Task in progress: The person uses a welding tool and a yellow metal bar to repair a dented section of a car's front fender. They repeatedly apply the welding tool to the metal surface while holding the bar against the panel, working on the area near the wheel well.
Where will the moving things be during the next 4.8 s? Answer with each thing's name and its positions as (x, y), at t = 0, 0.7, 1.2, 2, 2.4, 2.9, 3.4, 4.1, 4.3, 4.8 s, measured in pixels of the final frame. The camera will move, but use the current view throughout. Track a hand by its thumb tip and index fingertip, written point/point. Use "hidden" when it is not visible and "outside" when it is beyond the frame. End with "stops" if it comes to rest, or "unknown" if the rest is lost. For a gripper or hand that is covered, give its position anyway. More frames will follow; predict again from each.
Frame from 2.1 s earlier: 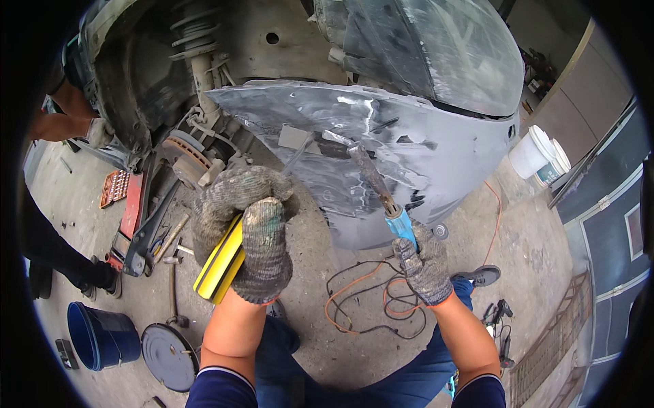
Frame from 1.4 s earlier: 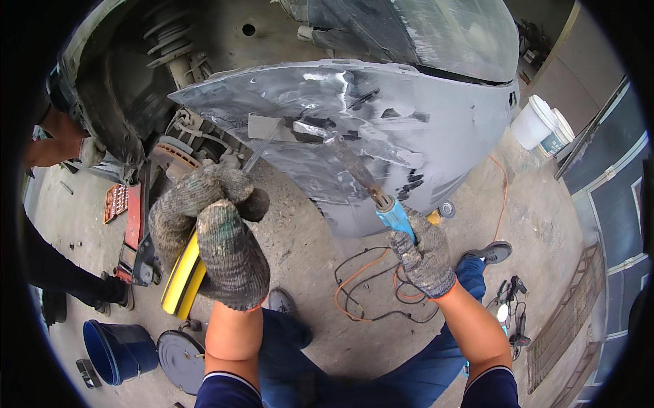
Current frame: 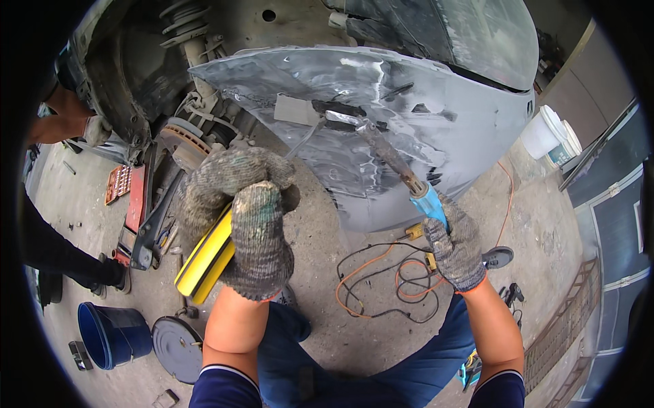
blue-handled welding iron: (408, 176) (408, 175) (439, 204) (420, 191) (411, 183) (409, 176) stops
yellow and black utility knife: (211, 253) (205, 255) (165, 223) (265, 122) (263, 121) (265, 122) (261, 125) stops
left hand: (261, 192)/(245, 160) (252, 194)/(237, 161) (188, 188)/(193, 161) (310, 115)/(290, 105) (308, 116)/(283, 116) (304, 122)/(280, 121) stops
right hand: (426, 222)/(431, 194) (426, 219)/(433, 194) (429, 256)/(430, 249) (426, 246)/(425, 247) (424, 233)/(425, 236) (425, 222)/(427, 223) (426, 225)/(432, 215) (426, 226)/(430, 218) stops

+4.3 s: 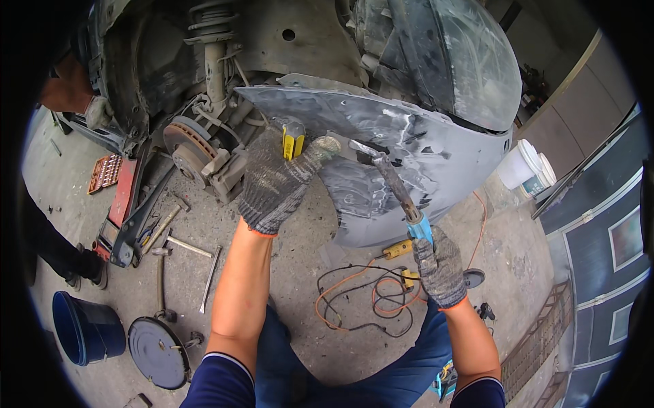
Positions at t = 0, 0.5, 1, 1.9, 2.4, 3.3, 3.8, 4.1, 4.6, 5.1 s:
left hand: (333, 146)/(307, 144) (333, 148)/(310, 142) (334, 148)/(311, 144) (333, 144)/(315, 147) (334, 147)/(315, 145) (337, 146)/(320, 139) (340, 148)/(324, 134) (340, 150)/(324, 133) (340, 152)/(322, 134) (337, 152)/(319, 136)

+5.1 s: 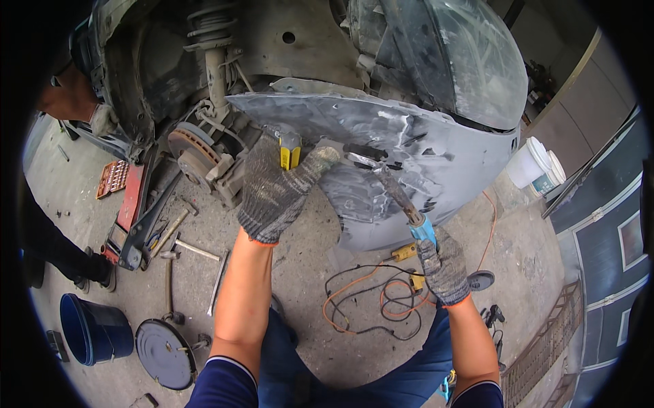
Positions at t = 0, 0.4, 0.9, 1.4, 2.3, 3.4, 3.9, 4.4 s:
blue-handled welding iron: (407, 206) (407, 207) (407, 207) (406, 208) (423, 197) (418, 189) (408, 176) (409, 174)
yellow and black utility knife: (290, 154) (290, 153) (289, 152) (290, 153) (318, 142) (314, 129) stops
left hand: (334, 155)/(316, 139) (334, 154)/(320, 139) (335, 151)/(319, 145) (336, 153)/(319, 140) (343, 148)/(322, 136) (343, 140)/(325, 121) (340, 140)/(321, 121) (340, 140)/(326, 118)
right hand: (419, 242)/(423, 235) (418, 244)/(422, 238) (418, 243)/(422, 240) (416, 244)/(421, 239) (429, 238)/(430, 225) (398, 203)/(407, 182) (398, 199)/(405, 182) (407, 197)/(412, 184)

